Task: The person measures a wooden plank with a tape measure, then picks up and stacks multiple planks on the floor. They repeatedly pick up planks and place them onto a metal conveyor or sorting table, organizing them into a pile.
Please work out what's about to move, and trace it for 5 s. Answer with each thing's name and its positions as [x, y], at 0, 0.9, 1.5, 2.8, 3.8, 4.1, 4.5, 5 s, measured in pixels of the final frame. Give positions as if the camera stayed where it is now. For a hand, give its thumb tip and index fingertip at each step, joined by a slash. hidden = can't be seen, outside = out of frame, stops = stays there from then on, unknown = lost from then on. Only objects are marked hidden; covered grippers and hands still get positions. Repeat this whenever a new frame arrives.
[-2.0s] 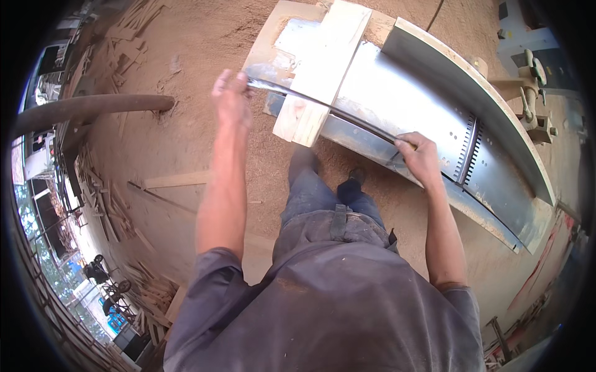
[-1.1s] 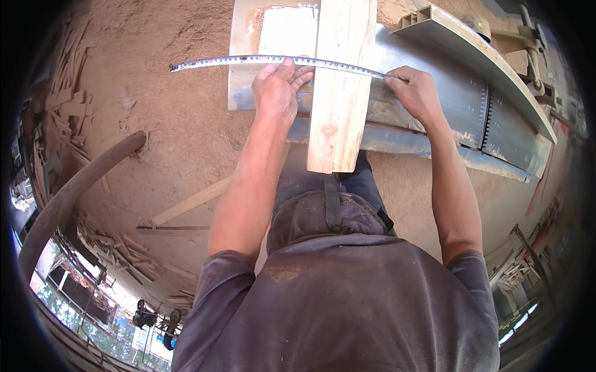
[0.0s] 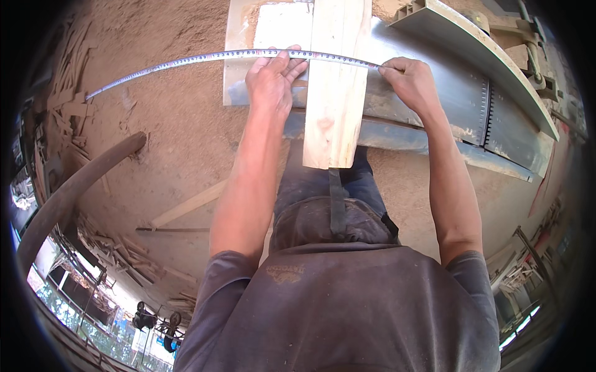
yellow tape measure: [385, 69] [379, 66] [378, 65] [382, 69] [385, 67] [385, 67] [384, 66] [406, 112]
pale knotty wooden plank: [323, 82] [323, 82] [323, 82] [323, 82] [323, 82] [323, 82] [323, 82] [310, 67]
left hand: [281, 52]/[286, 47] [282, 52]/[286, 49] [282, 55]/[285, 51] [264, 72]/[267, 67] [271, 61]/[273, 54] [272, 61]/[273, 54] [271, 60]/[273, 54] [322, 94]/[288, 72]
right hand: [383, 70]/[383, 70] [381, 66]/[379, 66] [378, 66]/[380, 65] [382, 71]/[383, 72] [385, 68]/[386, 68] [385, 68]/[386, 69] [385, 68]/[384, 66] [394, 101]/[393, 103]

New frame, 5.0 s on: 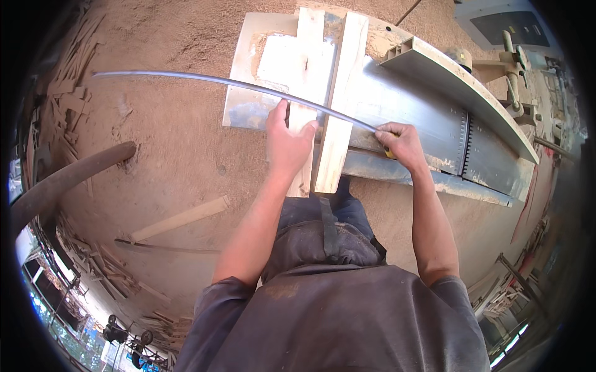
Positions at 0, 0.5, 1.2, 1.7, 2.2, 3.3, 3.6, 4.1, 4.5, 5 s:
yellow tape measure: [388, 143] [402, 128] [405, 134] [405, 134] hidden hidden hidden hidden hidden hidden
pale knotty wooden plank: [305, 98] [317, 87] [266, 248] [187, 312] [175, 311] [184, 356] [183, 355] [169, 358] [165, 352] [170, 359]
pale plank with curved black mark: [344, 102] [361, 106] [292, 291] [186, 343] [160, 325] [154, 333] [150, 332] [147, 347] [150, 354] [155, 350]
left hand: [314, 123]/[285, 101] [347, 126]/[305, 89] [251, 266]/[264, 230] [197, 322]/[185, 305] [177, 323]/[167, 301] [187, 363]/[181, 355] [187, 365]/[180, 359] [168, 362]/[168, 359] [163, 356]/[167, 354] [171, 364]/[169, 362]
right hand: [378, 133]/[377, 136] [395, 120]/[401, 104] [323, 235]/[315, 215] [227, 327]/[212, 299] [186, 307]/[173, 289] [154, 319]/[152, 310] [147, 319]/[148, 311] [146, 334]/[145, 326] [150, 345]/[147, 336] [154, 344]/[152, 335]

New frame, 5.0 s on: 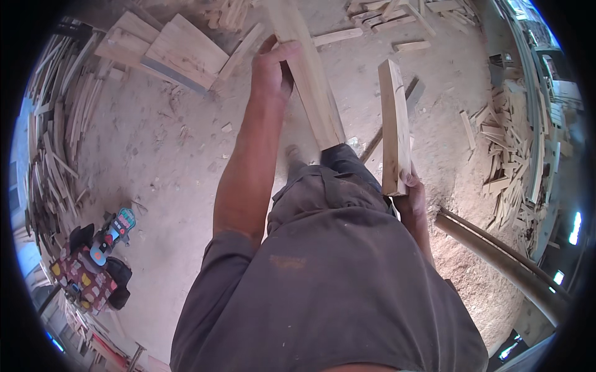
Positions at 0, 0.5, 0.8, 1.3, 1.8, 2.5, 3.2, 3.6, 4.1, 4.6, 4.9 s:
pale knotty wooden plank: [308, 70] [298, 40] [309, 17] [314, 2] [295, 8] [272, 15] [272, 3] [269, 7] [270, 13] [273, 7] outside
pale plank with curved black mark: [395, 126] [390, 102] [407, 94] [418, 98] [399, 71] [383, 46] [369, 39] [366, 37] [354, 30] [340, 13] outside
left hand: [293, 45]/[296, 34] [303, 13]/[293, 1] [323, 8]/outside outside outside outside outside outside outside outside outside
right hand: [404, 172]/[398, 154] [407, 138]/[399, 124] [424, 130]/[416, 114] [426, 129]/[419, 121] [412, 102]/[405, 92] [396, 65]/[393, 63] [382, 62]/[379, 57] [378, 56]/[375, 55] [368, 48]/[363, 47] [357, 9]/[351, 13] outside

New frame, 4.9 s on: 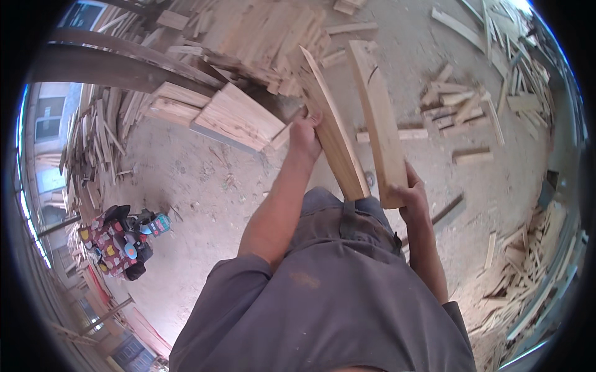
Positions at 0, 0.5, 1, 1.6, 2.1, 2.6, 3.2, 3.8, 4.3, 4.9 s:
pale knotty wooden plank: [329, 123] [311, 77] [249, 22] [253, 27] [243, 23] stops
pale plank with curved black mark: [381, 123] [337, 83] [251, 28] stops
wooden plank with dark end blotch: hidden hidden [234, 21] [234, 21] [234, 21] [234, 21] [234, 20] [231, 12] [220, 11] [250, 43]
left hand: [319, 107]/[318, 94] [317, 69]/[312, 65] [250, 29]/[243, 27] [254, 38]/[244, 27] [238, 41]/[224, 38] [229, 45]/[218, 51] [226, 48]/[213, 48] [214, 41]/[211, 32] [202, 29]/[197, 34] [267, 63]/[267, 66]
right hand: [389, 188]/[392, 155] [341, 112]/[351, 92] [270, 65]/[274, 58] [382, 145]/[388, 145] [367, 137]/[373, 139] [387, 134]/[392, 135] [387, 133]/[393, 135] [382, 139]/[387, 141] [367, 137]/[369, 137] [285, 59]/[283, 70]

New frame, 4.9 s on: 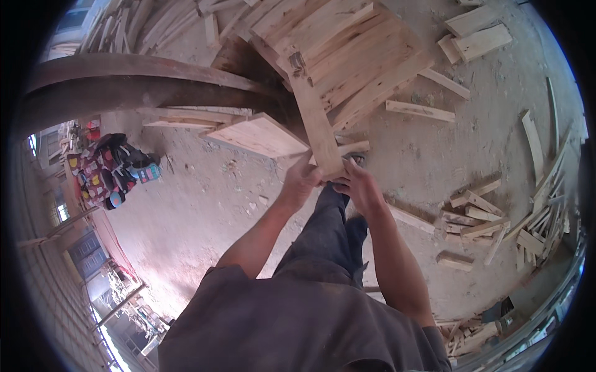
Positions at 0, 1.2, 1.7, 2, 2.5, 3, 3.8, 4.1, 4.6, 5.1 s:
wooden plank with dark end blotch: [312, 113] [356, 102] [368, 59] [366, 52] [365, 51] [372, 78] [384, 78] [390, 70] stops
wooden plank with grey stains: hidden hidden [307, 10] [310, 9] [315, 12] [310, 19] [362, 62] [364, 61] [369, 61] [370, 62]
wooden plank with dark bark streak: hidden hidden outside outside outside outside outside outside outside [298, 3]
left hand: [320, 166]/[319, 149] [347, 102]/[357, 101] [273, 42]/[263, 28] [271, 36]/[267, 23] [275, 43]/[279, 23] [280, 48]/[273, 39] [337, 98]/[325, 77] [330, 82]/[325, 68] [275, 15]/outside [282, 13]/[281, 11]
right hand: [347, 166]/[337, 162] [362, 169]/[376, 154] [399, 90]/[394, 57] [398, 70]/[390, 39] [400, 61]/[388, 34] [409, 112]/[411, 82] [345, 116]/[377, 106] [359, 75]/[395, 69] [358, 66]/[395, 63] [359, 72]/[396, 66]

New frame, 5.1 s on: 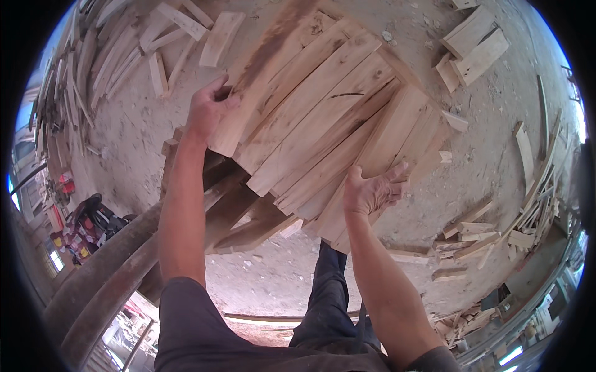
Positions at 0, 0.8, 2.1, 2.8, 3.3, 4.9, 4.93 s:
wooden plank with dark end blotch: [405, 167] [398, 179] [393, 367] [366, 365] [402, 359] [501, 340] [501, 340]
wooden plank with grey stains: [374, 156] [368, 159] [392, 357] [369, 355] [405, 350] [504, 334] [505, 335]
wooden plank with dark bark streak: [261, 70] [273, 91] [437, 366] [482, 361] [493, 346] [518, 326] [518, 327]
left hand: [237, 92]/[234, 80] [256, 105]/[240, 77] [434, 370]/[431, 366] [485, 357]/[476, 364] [489, 350]/[494, 341] [516, 329]/[518, 323] [516, 328]/[519, 323]
right hand: [358, 171]/[409, 166] [352, 161]/[407, 159] [398, 369]/[404, 358] outside/[362, 365] [398, 368]/[396, 360] [505, 333]/[506, 335] [507, 332]/[508, 333]

